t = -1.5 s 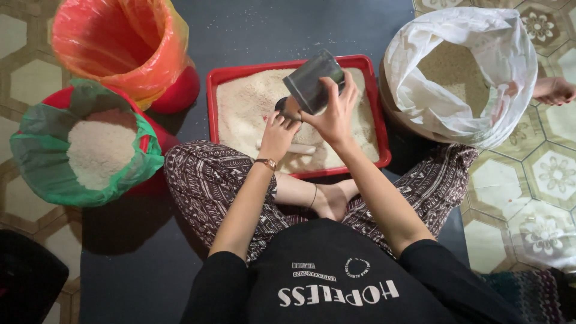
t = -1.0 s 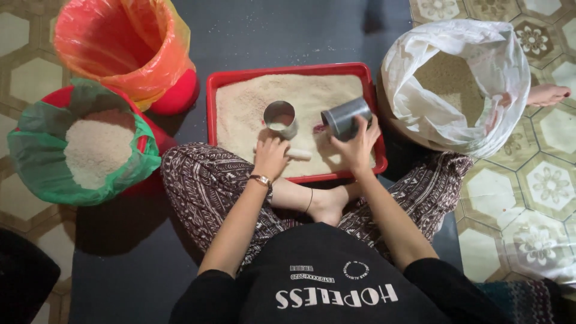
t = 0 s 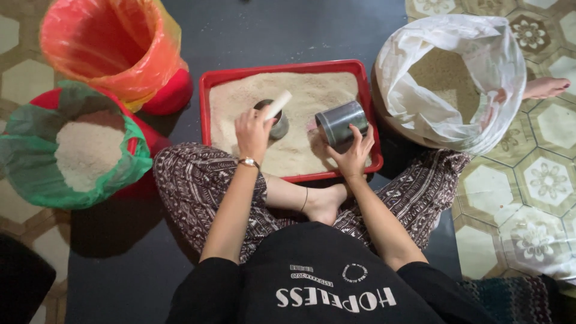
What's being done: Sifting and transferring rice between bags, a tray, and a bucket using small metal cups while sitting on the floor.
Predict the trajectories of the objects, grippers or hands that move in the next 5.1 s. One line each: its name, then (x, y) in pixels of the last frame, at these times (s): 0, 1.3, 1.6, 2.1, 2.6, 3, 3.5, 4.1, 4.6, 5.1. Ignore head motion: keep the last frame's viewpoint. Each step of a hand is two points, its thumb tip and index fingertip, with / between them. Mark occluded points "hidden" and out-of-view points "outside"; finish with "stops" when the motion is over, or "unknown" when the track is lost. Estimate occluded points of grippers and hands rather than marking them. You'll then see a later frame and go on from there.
large metal can: (341, 123) (342, 123) (342, 124) (341, 124) (341, 122) (329, 94) (300, 91) (324, 88) (309, 108) (322, 86)
small metal cup: (272, 120) (138, 181) (55, 203) (51, 185) (137, 129) (240, 107) (247, 110) (259, 120) (272, 116) (278, 114)
white leveling tube: (271, 111) (285, 143) stops
left hand: (275, 120)/(269, 107) (150, 187)/(103, 189) (85, 192)/(14, 192) (83, 186)/(75, 150) (164, 154)/(139, 105) (241, 112)/(237, 110) (263, 115)/(256, 107) (263, 117)/(258, 110) (272, 120)/(260, 105) (292, 127)/(289, 126)
right hand: (325, 145)/(351, 125) (329, 149)/(351, 124) (329, 149)/(351, 124) (328, 148)/(350, 124) (326, 144)/(352, 118) (316, 118)/(332, 82) (297, 120)/(297, 87) (316, 116)/(323, 84) (297, 121)/(318, 95) (306, 106)/(333, 77)

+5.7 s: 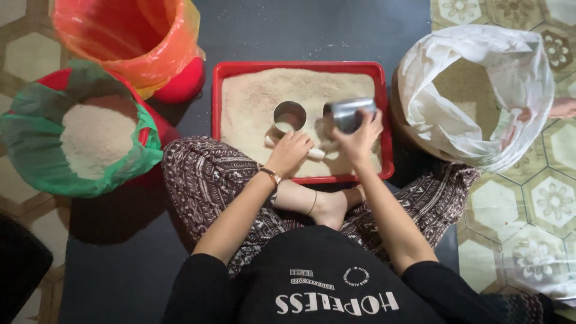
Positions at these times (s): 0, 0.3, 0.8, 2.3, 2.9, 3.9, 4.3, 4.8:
large metal can: (350, 116) (354, 125) (352, 123) (351, 124) (354, 124) (354, 124) (355, 122) (338, 98)
small metal cup: (290, 119) (290, 119) (290, 119) (290, 119) (290, 118) (86, 147) (77, 114) (271, 109)
white leveling tube: (295, 148) (298, 148) (278, 94) (286, 100) (306, 154) stops
left hand: (308, 152)/(310, 144) (307, 150)/(308, 147) (280, 96)/(279, 87) (282, 109)/(280, 97) (296, 136)/(289, 129) (112, 171)/(84, 118) (107, 146)/(84, 87) (273, 112)/(263, 108)
right hand: (334, 128)/(359, 109) (333, 149)/(362, 127) (330, 145)/(360, 127) (331, 145)/(359, 127) (333, 146)/(362, 126) (335, 146)/(363, 125) (336, 146)/(363, 124) (338, 131)/(337, 99)

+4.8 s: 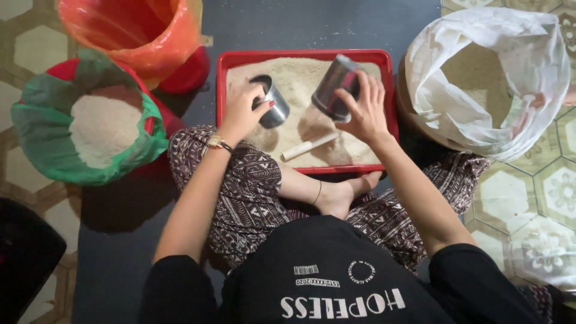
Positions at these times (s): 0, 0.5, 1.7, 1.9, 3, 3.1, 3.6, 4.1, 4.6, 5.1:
large metal can: (337, 87) (342, 98) (363, 107) (364, 111) stops
small metal cup: (268, 101) (283, 115) (300, 107) (297, 107) (297, 107) (297, 107) (296, 110) (216, 136) (70, 169) (48, 112)
white leveling tube: (310, 146) (310, 146) (310, 146) (310, 144) (302, 112) (303, 117) (317, 140) stops
left hand: (271, 104)/(261, 100) (283, 109)/(274, 104) (310, 126)/(315, 111) (315, 134)/(311, 128) (294, 117)/(298, 106) (300, 126)/(298, 114) (301, 131)/(289, 123) (226, 150)/(193, 150) (104, 161)/(31, 152) (87, 117)/(76, 96)
right hand: (339, 122)/(337, 88) (322, 118)/(345, 92) (341, 129)/(366, 107) (341, 133)/(372, 113) (341, 134)/(371, 115) (341, 134)/(372, 115) (339, 134)/(370, 115) (337, 135)/(368, 116) (342, 139)/(372, 118) (341, 139)/(372, 118)

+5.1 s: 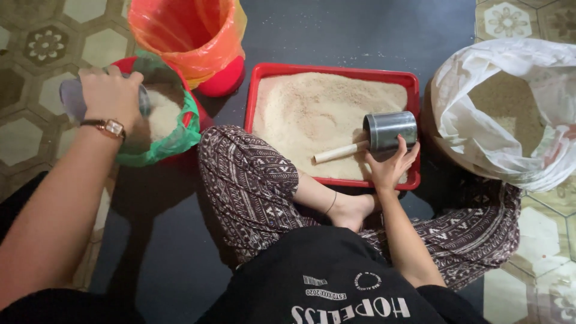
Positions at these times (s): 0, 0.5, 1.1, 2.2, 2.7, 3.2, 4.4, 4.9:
large metal can: (391, 131) (377, 104) (355, 115) (388, 93) (395, 127) (396, 128) (396, 128) (391, 125)
small metal cup: (104, 98) (248, 80) (315, 121) (330, 121) (328, 125) (328, 125) (325, 120) (114, 158)
white leveling tube: (339, 153) (339, 153) (339, 153) (339, 153) (345, 157) (324, 120) (335, 150) (335, 150)
left hand: (135, 106)/(129, 87) (259, 89)/(250, 86) (313, 117)/(306, 110) (342, 136)/(338, 135) (348, 157)/(345, 151) (323, 125)/(319, 116) (332, 140)/(318, 130) (147, 158)/(79, 163)
right hand: (366, 153)/(400, 135) (366, 134)/(380, 104) (337, 132)/(362, 107) (363, 115)/(396, 90) (370, 148)/(407, 131) (373, 150)/(408, 133) (372, 152)/(406, 133) (368, 150)/(403, 130)

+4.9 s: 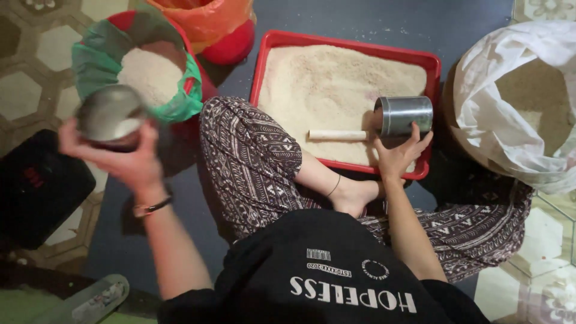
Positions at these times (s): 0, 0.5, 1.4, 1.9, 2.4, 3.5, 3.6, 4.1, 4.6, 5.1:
large metal can: (403, 117) (404, 119) (385, 102) (386, 105) (400, 70) (408, 121) stops
small metal cup: (113, 119) (121, 96) (284, 84) (324, 104) (343, 100) (338, 99) (338, 99) (338, 99) (337, 99) (296, 94)
white leveling tube: (338, 135) (338, 135) (338, 135) (338, 135) (338, 135) (346, 138) (346, 135) (327, 86) (349, 137) (349, 137)
left hand: (148, 122)/(76, 119) (147, 117)/(114, 70) (291, 87)/(279, 80) (325, 104)/(323, 97) (343, 117)/(345, 115) (342, 136)/(341, 130) (339, 134)/(342, 127) (325, 99)/(323, 84) (340, 118)/(331, 102) (308, 108)/(280, 99)
right hand: (375, 140)/(414, 123) (375, 139)/(415, 124) (378, 133)/(382, 103) (361, 119)/(394, 99) (370, 97)/(415, 69) (380, 141)/(419, 127) stops

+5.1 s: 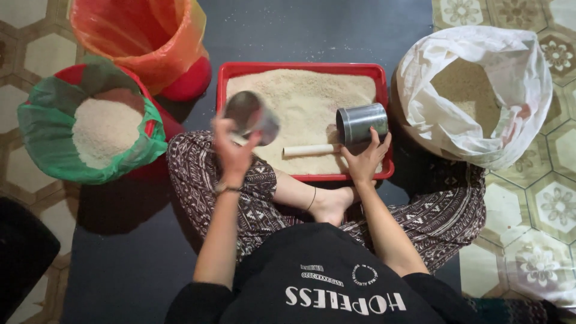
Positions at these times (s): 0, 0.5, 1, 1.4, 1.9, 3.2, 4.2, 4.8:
large metal can: (362, 123) (361, 124) (364, 122) (366, 119) (343, 102) (346, 85) (362, 124) (362, 124)
small metal cup: (251, 119) (48, 180) (80, 123) (125, 90) (270, 110) (301, 115) stops
white leveling tube: (311, 150) (311, 150) (311, 150) (311, 150) (311, 150) (311, 150) (291, 119) (309, 147)
left hand: (265, 130)/(237, 126) (88, 168)/(5, 166) (111, 143)/(70, 107) (153, 110)/(119, 52) (274, 122)/(276, 115) (307, 131)/(306, 129) (292, 124)/(287, 114) (297, 130)/(302, 123)
right hand: (340, 146)/(372, 128) (342, 148)/(371, 128) (343, 146)/(374, 126) (344, 144)/(375, 123) (325, 122)/(346, 94) (332, 116)/(350, 84) (343, 148)/(374, 127) (342, 148)/(374, 128)

